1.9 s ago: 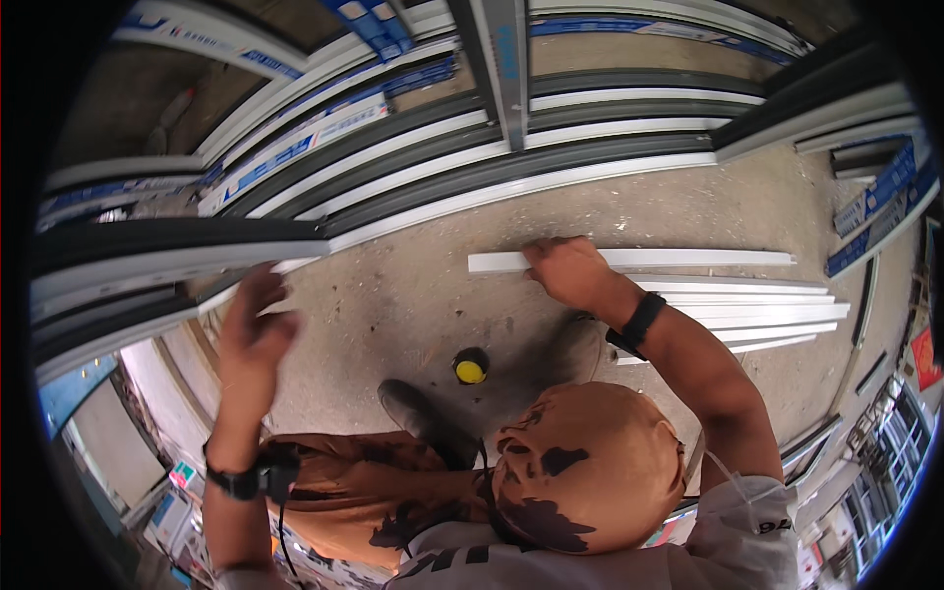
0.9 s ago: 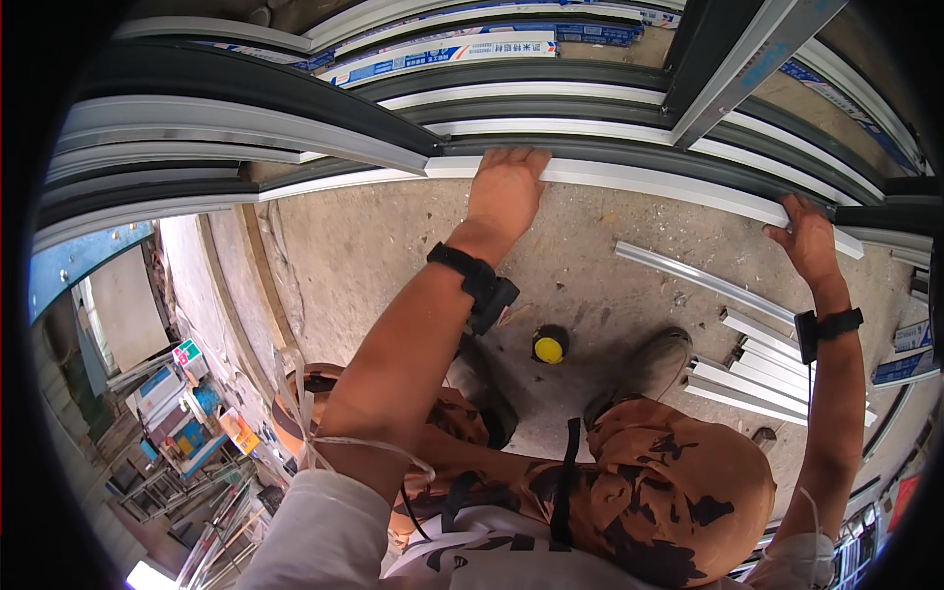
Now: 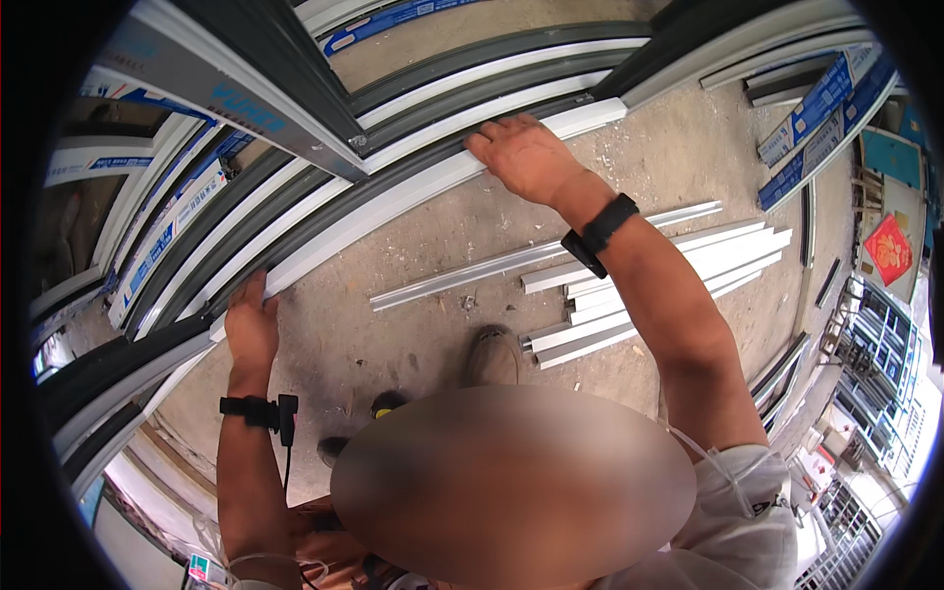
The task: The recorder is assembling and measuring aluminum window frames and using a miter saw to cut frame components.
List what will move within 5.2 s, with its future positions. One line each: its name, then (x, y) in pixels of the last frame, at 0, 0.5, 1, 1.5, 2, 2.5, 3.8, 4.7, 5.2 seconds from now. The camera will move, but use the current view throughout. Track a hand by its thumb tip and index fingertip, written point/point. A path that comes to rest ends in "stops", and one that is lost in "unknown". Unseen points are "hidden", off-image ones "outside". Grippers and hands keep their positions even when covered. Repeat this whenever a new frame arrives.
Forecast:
long white aluminum strip: (406, 195) (410, 199) (388, 214) (386, 220) (388, 215) (406, 205) (391, 216) (378, 222) (400, 212)
left hand: (278, 303)/(266, 273) (281, 303)/(271, 271) (283, 306)/(271, 277) (281, 310)/(268, 280) (284, 306)/(270, 281) (273, 318)/(260, 285) (263, 324)/(248, 300) (259, 326)/(249, 302) (238, 332)/(237, 316)
right hand: (499, 158)/(491, 147) (521, 137)/(544, 111) (595, 137)/(585, 120) (605, 127)/(593, 119) (588, 129)/(584, 125) (524, 98)/(526, 76) (593, 126)/(584, 113) (567, 84)/(563, 52) (348, 268)/(316, 260)

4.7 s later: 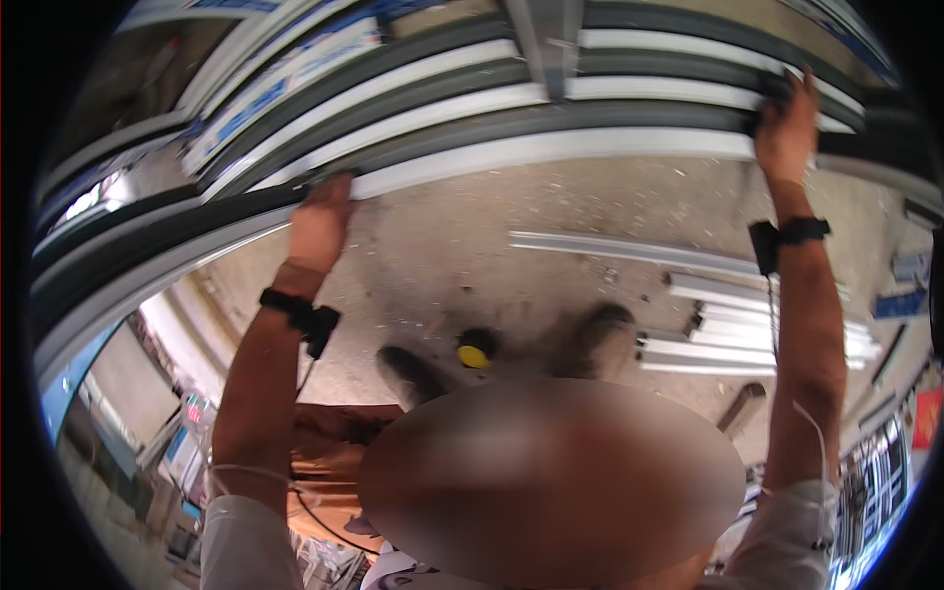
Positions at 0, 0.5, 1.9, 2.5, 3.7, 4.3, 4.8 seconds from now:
long white aluminum strip: (549, 146) (576, 148) (550, 150) (536, 143) (450, 117) (453, 121) (482, 137)
left hand: (357, 206)/(354, 178) (331, 207)/(336, 190) (341, 200)/(343, 191) (334, 199)/(335, 187) (337, 193)/(357, 193) (348, 188)/(364, 181) (353, 186)/(375, 179)
right hand: (782, 100)/(792, 70) (498, 184)/(462, 161) (446, 170)/(419, 142) (418, 170)/(412, 149) (374, 193)/(362, 169) (374, 181)/(369, 159) (389, 180)/(354, 158)

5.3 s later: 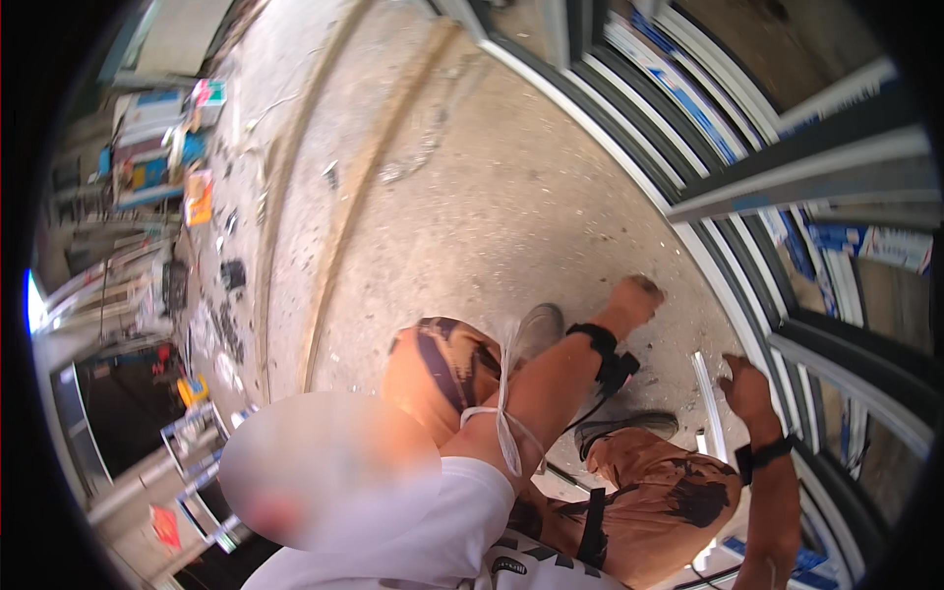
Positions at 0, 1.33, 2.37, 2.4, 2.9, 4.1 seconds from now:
left hand: (668, 292)/(659, 295) (237, 507)/(247, 503) (313, 516)/(328, 516) (310, 518)/(324, 518) (318, 533)/(321, 533) (309, 547)/(317, 548)
right hand: (727, 380)/(731, 357) (183, 347)/(194, 326) (194, 377)/(203, 370) (194, 380)/(202, 374) (213, 449)/(217, 448) (276, 507)/(279, 506)

